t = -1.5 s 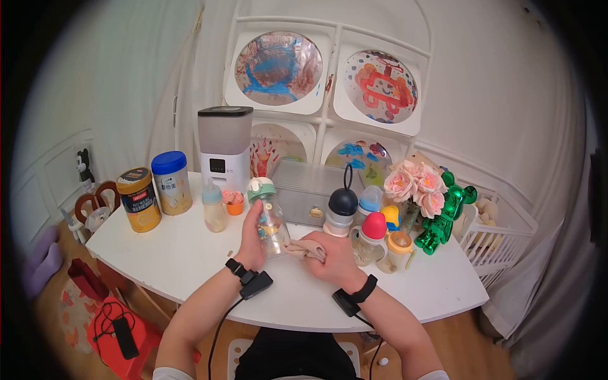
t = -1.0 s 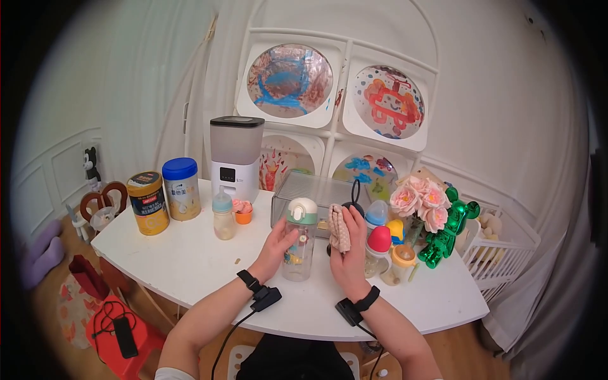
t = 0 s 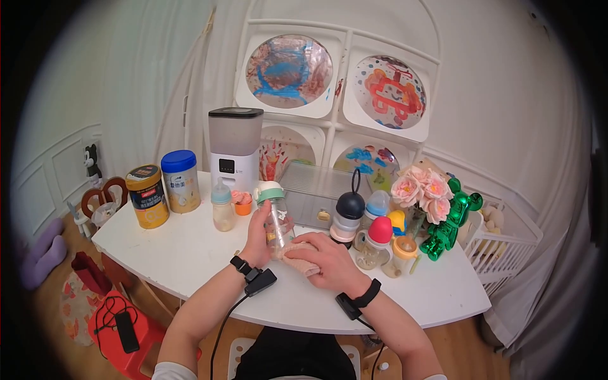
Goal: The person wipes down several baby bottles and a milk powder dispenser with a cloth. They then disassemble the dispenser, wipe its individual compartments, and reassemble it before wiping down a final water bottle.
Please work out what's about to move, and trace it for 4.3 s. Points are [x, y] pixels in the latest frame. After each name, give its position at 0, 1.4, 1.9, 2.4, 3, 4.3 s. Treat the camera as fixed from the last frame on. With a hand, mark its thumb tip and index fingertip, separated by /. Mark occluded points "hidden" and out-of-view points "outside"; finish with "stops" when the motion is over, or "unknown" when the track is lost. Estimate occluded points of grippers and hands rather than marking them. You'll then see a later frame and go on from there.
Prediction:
clear water bottle with green and white lid: [276, 220] [295, 238] [279, 223] [272, 219] [271, 219] [284, 223]
pink cloth: [300, 258] [319, 229] [301, 249] [297, 253] [301, 258] [303, 244]
left hand: [263, 201]/[280, 208] [293, 219]/[300, 213] [272, 203]/[281, 205] [254, 199]/[273, 206] [253, 200]/[271, 205] [274, 206]/[282, 208]
right hand: [310, 270]/[290, 255] [320, 242]/[316, 216] [310, 262]/[293, 241] [306, 265]/[289, 246] [312, 267]/[298, 258] [311, 258]/[299, 234]

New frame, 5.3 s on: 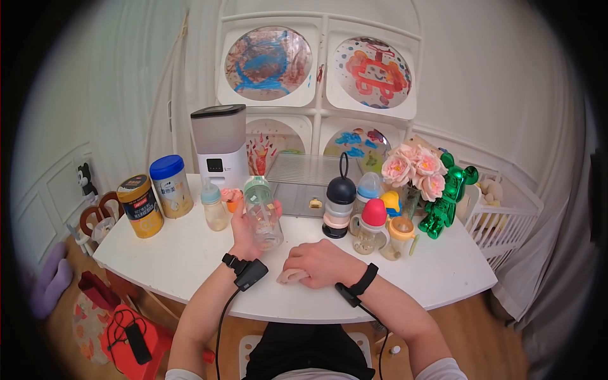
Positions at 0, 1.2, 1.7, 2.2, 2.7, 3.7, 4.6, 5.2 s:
clear water bottle with green and white lid: [263, 215] [293, 230] [272, 218] [262, 212] [260, 212] [290, 228] [263, 211] [252, 209]
pink cloth: [293, 275] [315, 211] [295, 234] [296, 240] [296, 253] [311, 213] [290, 250] [288, 247]
left hand: [242, 196]/[267, 197] [289, 212]/[296, 205] [259, 197]/[277, 202] [239, 196]/[264, 200] [235, 190]/[263, 196] [285, 210]/[296, 204] [244, 193]/[269, 200] [227, 191]/[252, 196]
right hand: [305, 275]/[291, 270] [315, 228]/[311, 195] [305, 249]/[284, 226] [305, 254]/[284, 236] [304, 256]/[294, 248] [314, 230]/[308, 199] [298, 260]/[280, 246] [302, 260]/[283, 241]

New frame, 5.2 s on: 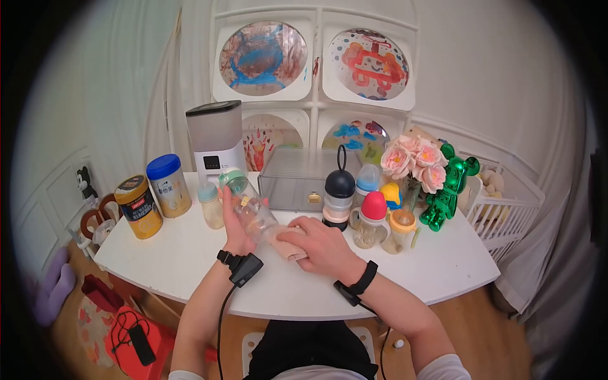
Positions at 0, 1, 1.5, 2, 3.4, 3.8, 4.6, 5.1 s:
clear water bottle with green and white lid: [250, 205] [287, 224] [268, 207] [259, 206] [293, 222] [276, 210] [258, 207] [252, 208]
pink cloth: [287, 243] [307, 208] [287, 236] [286, 243] [309, 208] [290, 232] [283, 244] [290, 247]
left hand: [224, 188]/[249, 193] [280, 207]/[291, 198] [254, 194]/[271, 199] [238, 193]/[263, 198] [284, 206]/[297, 201] [261, 197]/[280, 199] [239, 197]/[265, 196] [226, 191]/[255, 190]
right hand: [301, 256]/[281, 238] [314, 224]/[304, 195] [298, 253]/[279, 232] [298, 256]/[276, 239] [314, 222]/[310, 193] [302, 246]/[284, 225] [294, 258]/[274, 239] [302, 254]/[285, 240]

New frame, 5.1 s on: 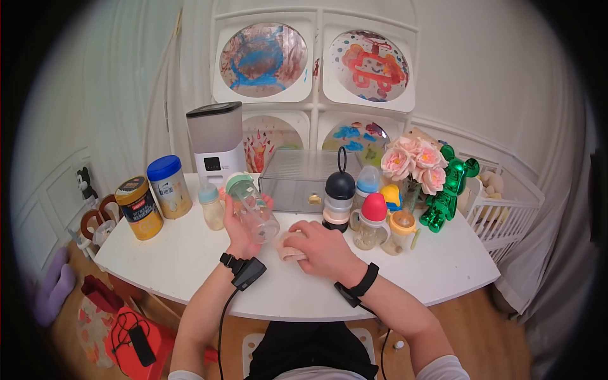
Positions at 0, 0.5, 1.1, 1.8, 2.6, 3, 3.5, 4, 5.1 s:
clear water bottle with green and white lid: [253, 210] [283, 218] [284, 216] [259, 204] [265, 208] [292, 225] [278, 209] [264, 207] [287, 217]
pink cloth: [291, 248] [317, 206] [299, 222] [284, 239] [305, 213] [318, 201] [296, 225] [281, 247] [314, 205]
left hand: [227, 193]/[255, 191] [262, 198]/[282, 195] [269, 201]/[282, 197] [242, 195]/[263, 195] [253, 191]/[266, 192] [293, 221]/[287, 193] [269, 199]/[275, 193] [243, 192]/[274, 199] [277, 203]/[288, 199]
right hand: [303, 255]/[286, 242] [318, 220]/[318, 191] [303, 240]/[294, 213] [298, 255]/[277, 234] [313, 228]/[309, 203] [318, 220]/[325, 184] [304, 240]/[290, 213] [294, 259]/[271, 245] [316, 221]/[315, 190]

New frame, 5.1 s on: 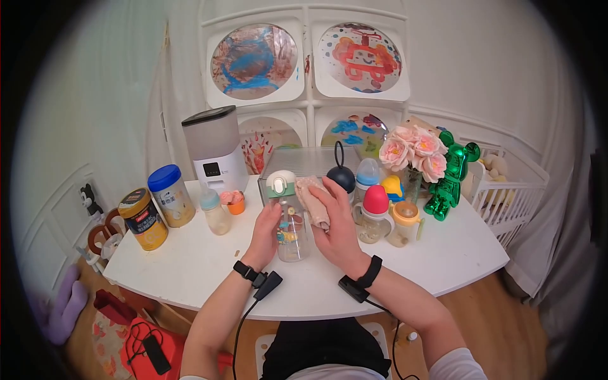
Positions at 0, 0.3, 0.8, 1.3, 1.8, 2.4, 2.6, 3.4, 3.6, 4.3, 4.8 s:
clear water bottle with green and white lid: [288, 217] [288, 216] [267, 208] [256, 209] [257, 210] [291, 220] [293, 225] [263, 211] [260, 212] [273, 211] [287, 217]
pink cloth: [313, 202] [301, 213] [289, 245] [285, 250] [298, 242] [323, 197] [315, 202] [286, 251] [291, 239] [307, 211] [296, 222]
left hand: [276, 203]/[288, 198] [276, 203]/[285, 196] [248, 195]/[272, 201] [232, 194]/[258, 201] [233, 197]/[255, 199] [284, 207]/[294, 199] [285, 212]/[297, 204] [244, 193]/[270, 203] [238, 195]/[265, 200] [254, 195]/[272, 195] [272, 205]/[282, 198]
right hand: [316, 219]/[313, 188] [308, 231]/[298, 203] [303, 256]/[282, 241] [301, 260]/[277, 246] [308, 248]/[295, 235] [325, 214]/[326, 180] [320, 220]/[316, 187] [303, 261]/[275, 247] [306, 253]/[284, 235] [314, 225]/[308, 199] [306, 237]/[293, 210]

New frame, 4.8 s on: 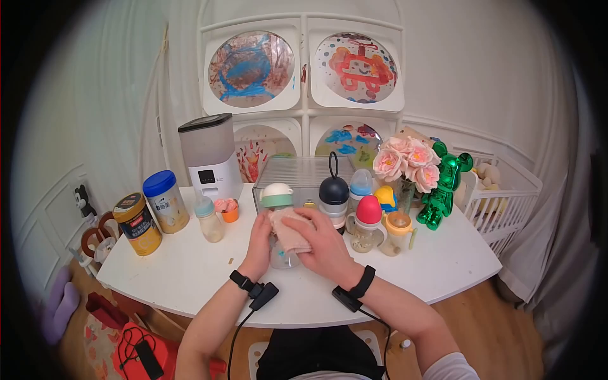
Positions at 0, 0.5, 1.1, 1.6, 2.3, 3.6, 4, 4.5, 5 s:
clear water bottle with green and white lid: [281, 226] [256, 215] [252, 220] [274, 223] [262, 220] [285, 226] [284, 229] [259, 217] [254, 217]
pink cloth: [291, 231] [281, 255] [285, 254] [303, 218] [281, 261] [313, 210] [293, 228] [278, 260] [280, 245]
left hand: [267, 214]/[277, 207] [243, 203]/[259, 212] [232, 205]/[260, 208] [260, 207]/[274, 210] [247, 206]/[270, 213] [273, 214]/[283, 207] [270, 216]/[282, 208] [243, 204]/[267, 213] [232, 206]/[271, 209]
right hand: [300, 246]/[287, 219] [292, 266]/[273, 247] [296, 266]/[281, 252] [307, 236]/[304, 208] [294, 271]/[274, 254] [312, 228]/[316, 197] [303, 244]/[293, 217] [295, 272]/[272, 255] [296, 259]/[270, 246]

